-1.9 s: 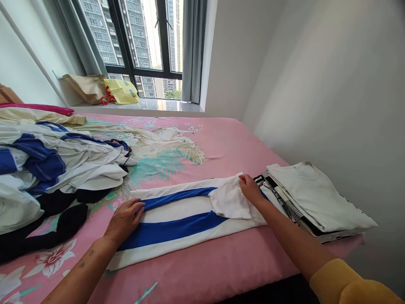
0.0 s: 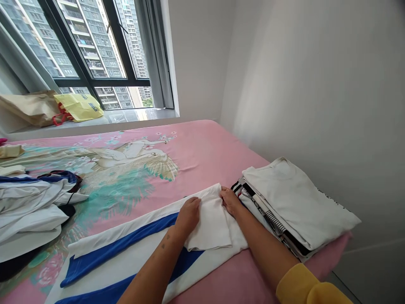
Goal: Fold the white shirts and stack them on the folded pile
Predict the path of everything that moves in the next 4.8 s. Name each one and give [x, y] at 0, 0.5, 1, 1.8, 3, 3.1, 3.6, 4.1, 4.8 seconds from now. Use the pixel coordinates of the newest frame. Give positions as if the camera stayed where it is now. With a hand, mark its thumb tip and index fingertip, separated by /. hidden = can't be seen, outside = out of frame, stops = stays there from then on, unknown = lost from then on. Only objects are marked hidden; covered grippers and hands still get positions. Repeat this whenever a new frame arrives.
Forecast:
white polo shirt with blue collar: [161, 245] [169, 239] [170, 240] [170, 257] [171, 261] [171, 261] [177, 260] [175, 256] [167, 266]
left hand: [197, 207]/[202, 201] [214, 204]/[209, 193] [211, 204]/[209, 192] [202, 213]/[200, 201] [63, 281]/[74, 275] [64, 280]/[73, 277] [88, 294]/[97, 286] unknown
right hand: [220, 196]/[216, 191] [223, 189]/[226, 178] [204, 201]/[206, 191] [205, 201]/[209, 191] [141, 253]/[137, 242] [130, 257]/[127, 246] [113, 252]/[116, 250] [108, 257]/[109, 255] [131, 241]/[125, 236]

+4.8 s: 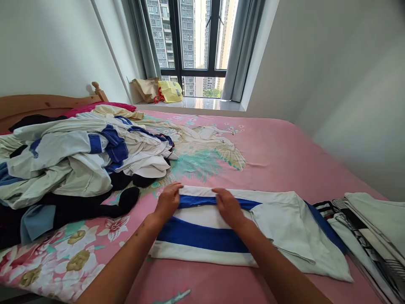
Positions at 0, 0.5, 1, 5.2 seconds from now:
white polo shirt with blue collar: [246, 230] [237, 227] [242, 227] [284, 215]
left hand: [177, 191]/[182, 187] [235, 198]/[243, 199] [197, 198]/[196, 186] [309, 218]/[296, 203]
right hand: [219, 196]/[212, 190] [252, 197]/[248, 196] [245, 200]/[245, 190] [357, 226]/[328, 209]

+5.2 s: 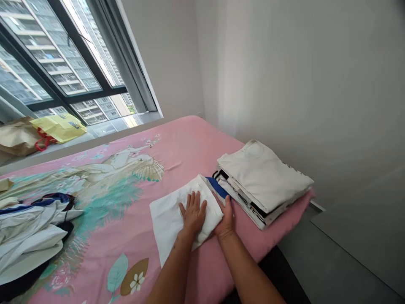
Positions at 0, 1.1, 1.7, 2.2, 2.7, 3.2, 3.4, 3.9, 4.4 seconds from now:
white polo shirt with blue collar: [184, 215] [187, 220] [188, 223] [187, 223] [225, 282] [188, 284] [191, 282] [189, 289] [190, 277]
left hand: [203, 203]/[198, 194] [203, 250]/[195, 227] [216, 233]/[216, 213] [214, 223]/[214, 210] outside/[213, 261] [136, 298]/[150, 284] outside outside/[154, 280] [158, 274]/[150, 253]
right hand: [214, 195]/[206, 190] [222, 214]/[224, 223] [231, 223]/[232, 229] [231, 230]/[230, 224] unknown

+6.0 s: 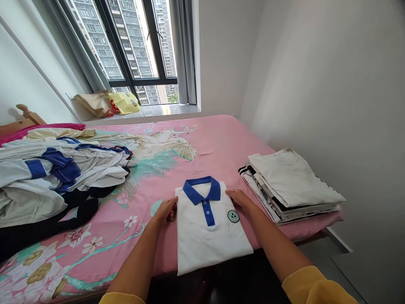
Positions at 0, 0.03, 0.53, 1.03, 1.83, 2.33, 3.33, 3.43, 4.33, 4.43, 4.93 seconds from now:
left hand: [180, 197]/[178, 204] [180, 197]/[178, 205] [179, 206]/[178, 213] [179, 208]/[178, 215] [182, 224]/[177, 236] [183, 249]/[176, 264] [175, 241]/[177, 230] [189, 223]/[190, 208] [183, 203]/[175, 195] [184, 201]/[180, 190] [182, 202]/[175, 193]
right hand: [225, 192]/[227, 197] [226, 191]/[227, 197] [228, 196]/[231, 202] [228, 197]/[232, 203] [234, 216]/[239, 221] [239, 228]/[242, 232] [254, 229]/[251, 222] [238, 219]/[236, 207] [225, 213]/[226, 201] [226, 202]/[225, 191] [222, 196]/[222, 186]

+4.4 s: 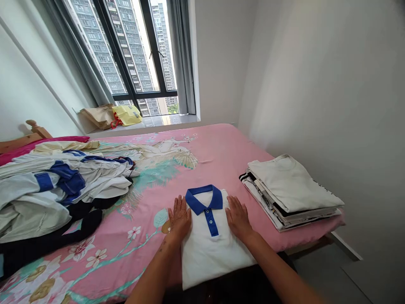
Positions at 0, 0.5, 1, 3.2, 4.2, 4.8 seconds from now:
white polo shirt with blue collar: [212, 235] [213, 236] [214, 234] [265, 200] [288, 180] [291, 177]
left hand: [187, 209]/[183, 199] [185, 210]/[179, 202] [186, 265]/[179, 254] [235, 193]/[234, 186] [279, 177]/[270, 172] [296, 185]/[278, 179]
right hand: [228, 209]/[227, 198] [224, 202]/[224, 193] [256, 250]/[256, 236] [307, 171]/[290, 170] [317, 166]/[311, 163] [317, 172]/[313, 169]

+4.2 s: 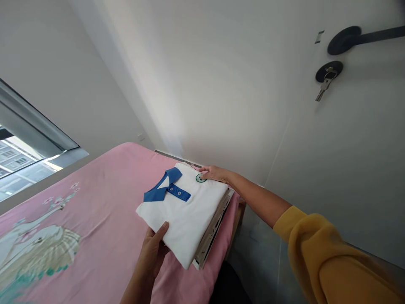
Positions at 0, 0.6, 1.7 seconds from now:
left hand: [169, 223]/[164, 215] [179, 233]/[170, 224] [149, 208]/[148, 206]
right hand: [198, 177]/[197, 171] [202, 182]/[201, 175] [208, 184]/[205, 180]

